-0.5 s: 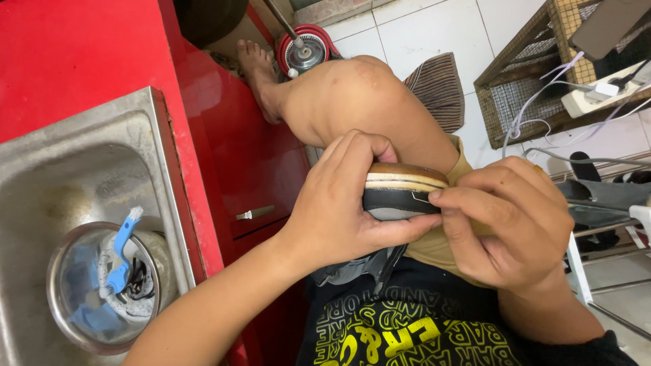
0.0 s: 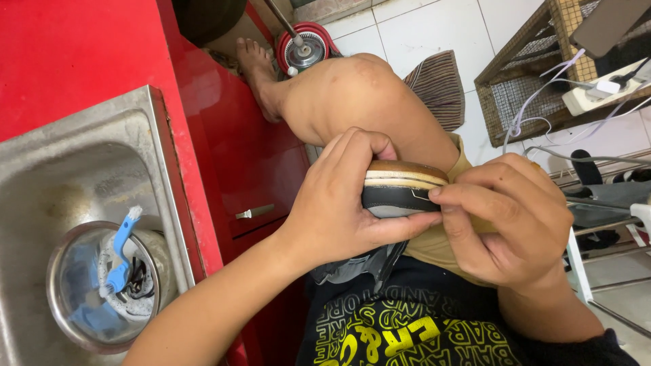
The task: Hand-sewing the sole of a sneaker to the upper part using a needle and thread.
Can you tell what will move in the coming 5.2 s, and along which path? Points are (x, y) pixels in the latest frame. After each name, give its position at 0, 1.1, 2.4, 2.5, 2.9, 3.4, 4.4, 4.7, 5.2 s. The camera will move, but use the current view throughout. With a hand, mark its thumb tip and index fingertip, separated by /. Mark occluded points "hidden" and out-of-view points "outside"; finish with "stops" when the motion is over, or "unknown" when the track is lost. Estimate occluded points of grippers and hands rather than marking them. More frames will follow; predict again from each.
black and gray sneaker: (395, 204) (395, 204) (394, 204) (394, 204) (394, 203) (394, 202) (390, 191) stops
thin sewing needle with thread: (422, 197) (423, 198) (422, 198) (422, 198) (423, 198) (423, 197) (438, 193) (450, 181) (448, 175)
left hand: (434, 219)/(386, 163) (434, 220)/(385, 164) (434, 220)/(385, 164) (433, 220)/(384, 164) (433, 219)/(386, 163) (434, 219)/(385, 163) (425, 200)/(409, 139) (421, 191)/(426, 151) (422, 196)/(406, 154)
right hand: (443, 194)/(439, 191) (443, 193)/(439, 190) (444, 192)/(439, 191) (443, 189)/(438, 191) (443, 191)/(439, 190) (444, 191)/(440, 190) (461, 183)/(455, 188) (476, 174)/(468, 176) (470, 169)/(466, 172)

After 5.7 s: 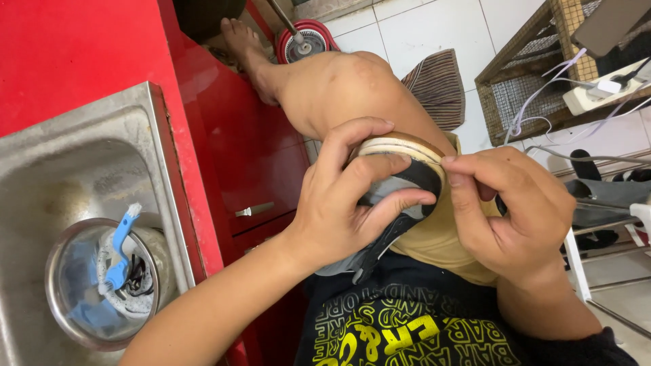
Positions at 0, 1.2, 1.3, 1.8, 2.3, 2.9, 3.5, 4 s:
left hand: (425, 203)/(399, 162) (429, 204)/(392, 174) (428, 205)/(389, 172) (429, 205)/(389, 172) (428, 205)/(389, 172) (428, 205)/(389, 172) (429, 205)/(391, 172) (429, 196)/(419, 152)
right hand: (457, 166)/(453, 163) (451, 165)/(445, 161) (451, 166)/(445, 162) (452, 163)/(444, 161) (450, 164)/(441, 161) (448, 168)/(440, 160) (448, 172)/(441, 164) (444, 176)/(439, 169)

